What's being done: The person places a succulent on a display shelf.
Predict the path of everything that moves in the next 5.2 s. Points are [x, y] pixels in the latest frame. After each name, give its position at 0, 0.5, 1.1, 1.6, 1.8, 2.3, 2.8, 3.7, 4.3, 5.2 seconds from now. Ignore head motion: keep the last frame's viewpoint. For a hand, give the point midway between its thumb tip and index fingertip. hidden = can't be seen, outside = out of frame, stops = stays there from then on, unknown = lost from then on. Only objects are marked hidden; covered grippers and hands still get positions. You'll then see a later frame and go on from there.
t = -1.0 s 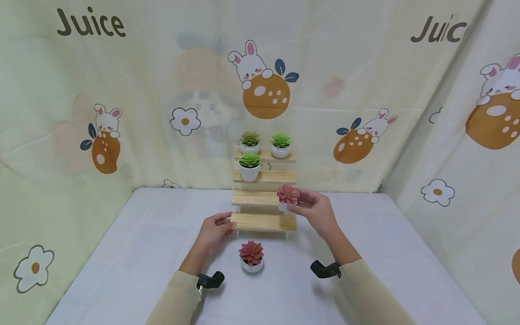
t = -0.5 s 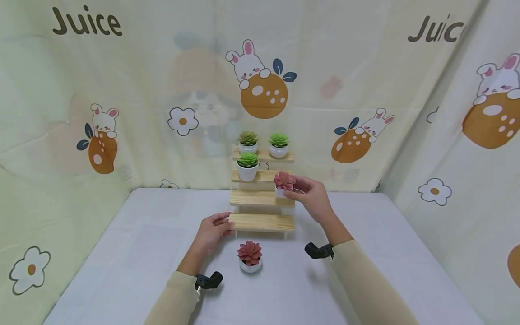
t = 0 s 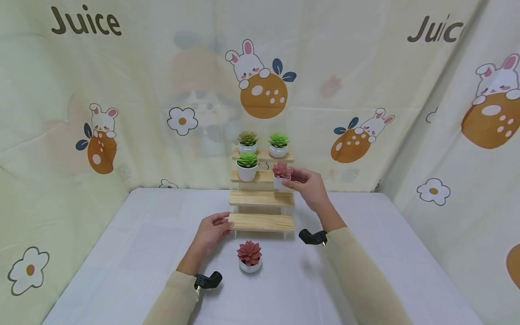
dark red succulent in round white pot: [249, 256] [249, 256] [249, 256] [249, 256] [249, 256] [249, 256] [249, 256] [249, 256] [249, 256] [252, 236]
right hand: [291, 175] [290, 170] [290, 169] [292, 169] [295, 173] [285, 208] [270, 244] [257, 253] [256, 255] [258, 236]

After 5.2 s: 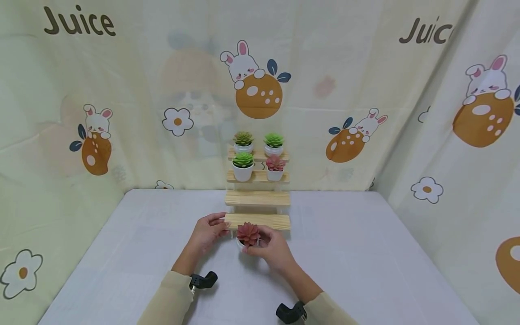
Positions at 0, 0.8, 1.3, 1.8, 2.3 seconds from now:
dark red succulent in round white pot: [248, 237] [246, 211] [243, 200] [242, 193] [242, 191]
right hand: [254, 236] [255, 211] [252, 200] [251, 193] [250, 191]

